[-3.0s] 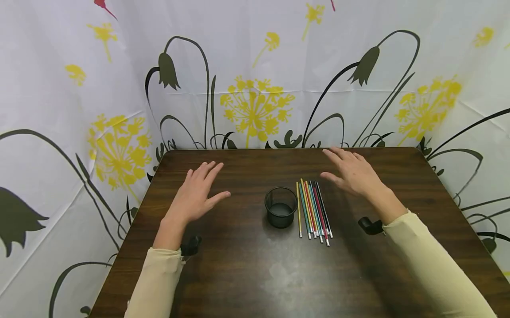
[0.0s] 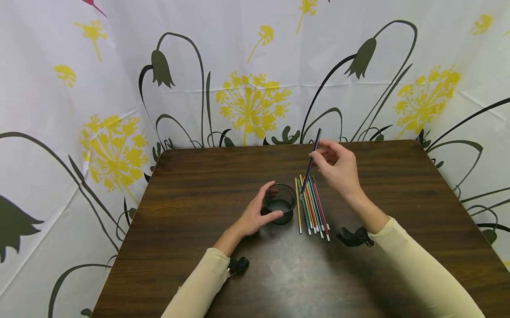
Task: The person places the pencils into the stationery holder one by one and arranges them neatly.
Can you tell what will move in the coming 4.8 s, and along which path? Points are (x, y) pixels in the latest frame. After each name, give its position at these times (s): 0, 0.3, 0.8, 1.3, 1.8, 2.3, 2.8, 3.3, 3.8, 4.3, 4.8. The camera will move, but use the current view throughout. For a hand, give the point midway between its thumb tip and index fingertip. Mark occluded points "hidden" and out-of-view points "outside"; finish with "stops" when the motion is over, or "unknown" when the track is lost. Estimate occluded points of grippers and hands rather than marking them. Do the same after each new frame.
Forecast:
dark purple-blue pencil: (311, 161) (291, 177) (281, 192) (281, 193) (281, 189) (280, 186) stops
right hand: (302, 150) (283, 168) (271, 187) (270, 189) (270, 184) (270, 181) (268, 179) (268, 178) (297, 174) (309, 190) (311, 191)

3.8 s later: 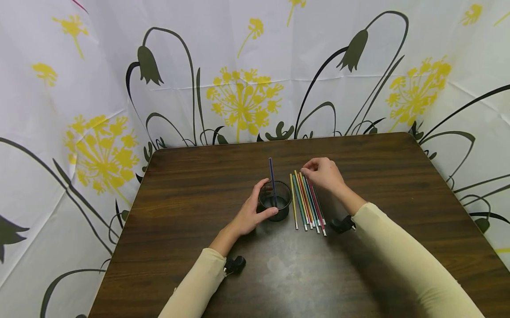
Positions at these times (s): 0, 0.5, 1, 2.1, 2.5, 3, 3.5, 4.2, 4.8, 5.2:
black pencil: (316, 199) (316, 199) (319, 198) (325, 189) (308, 162) (284, 169) (282, 182) (279, 183) (276, 181) (275, 181)
right hand: (292, 171) (304, 186) (306, 187) (311, 177) (296, 149) (276, 161) (273, 180) (269, 182) (266, 178) (265, 178)

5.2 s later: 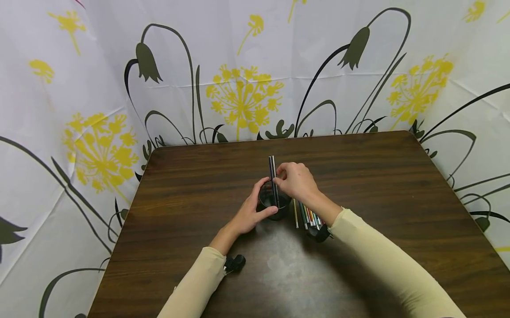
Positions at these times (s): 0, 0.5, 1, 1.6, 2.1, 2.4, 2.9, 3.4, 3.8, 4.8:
red pencil: (319, 205) (319, 205) (319, 205) (319, 205) (324, 207) (325, 207) (326, 201) (312, 171) (290, 169) (275, 189)
right hand: (265, 177) (265, 177) (290, 172) (305, 192) (308, 195) (308, 194) (310, 188) (300, 161) (281, 163) (264, 184)

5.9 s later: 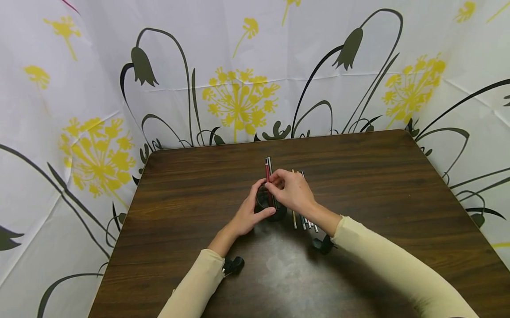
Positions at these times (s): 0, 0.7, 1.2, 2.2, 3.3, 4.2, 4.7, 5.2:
navy blue pencil: (310, 198) (310, 198) (310, 198) (310, 198) (310, 198) (317, 201) (314, 186) (296, 168)
right hand: (258, 184) (257, 179) (257, 179) (284, 169) (298, 187) (303, 190) (302, 174) (288, 159)

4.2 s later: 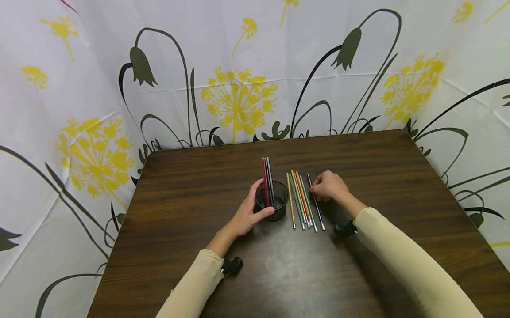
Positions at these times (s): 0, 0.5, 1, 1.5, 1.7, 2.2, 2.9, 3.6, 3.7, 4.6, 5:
navy blue pencil: (316, 201) (313, 186) (295, 168) (279, 182) (279, 185) (278, 188) (277, 185) (274, 181) stops
right hand: (302, 190) (301, 174) (287, 159) (269, 177) (268, 180) (267, 184) (266, 181) (264, 177) (264, 176) (264, 177) (282, 173)

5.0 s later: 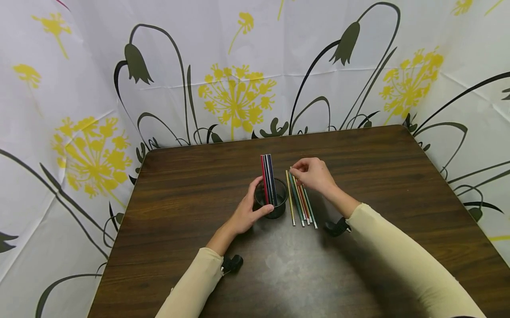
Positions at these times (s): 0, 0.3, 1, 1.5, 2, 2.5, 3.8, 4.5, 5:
teal green pencil: (308, 201) (308, 201) (311, 202) (316, 203) (316, 201) (304, 180) (279, 183) (277, 181) (277, 178)
right hand: (281, 171) (293, 181) (296, 189) (299, 192) (300, 189) (290, 169) (269, 179) (268, 178) (267, 175)

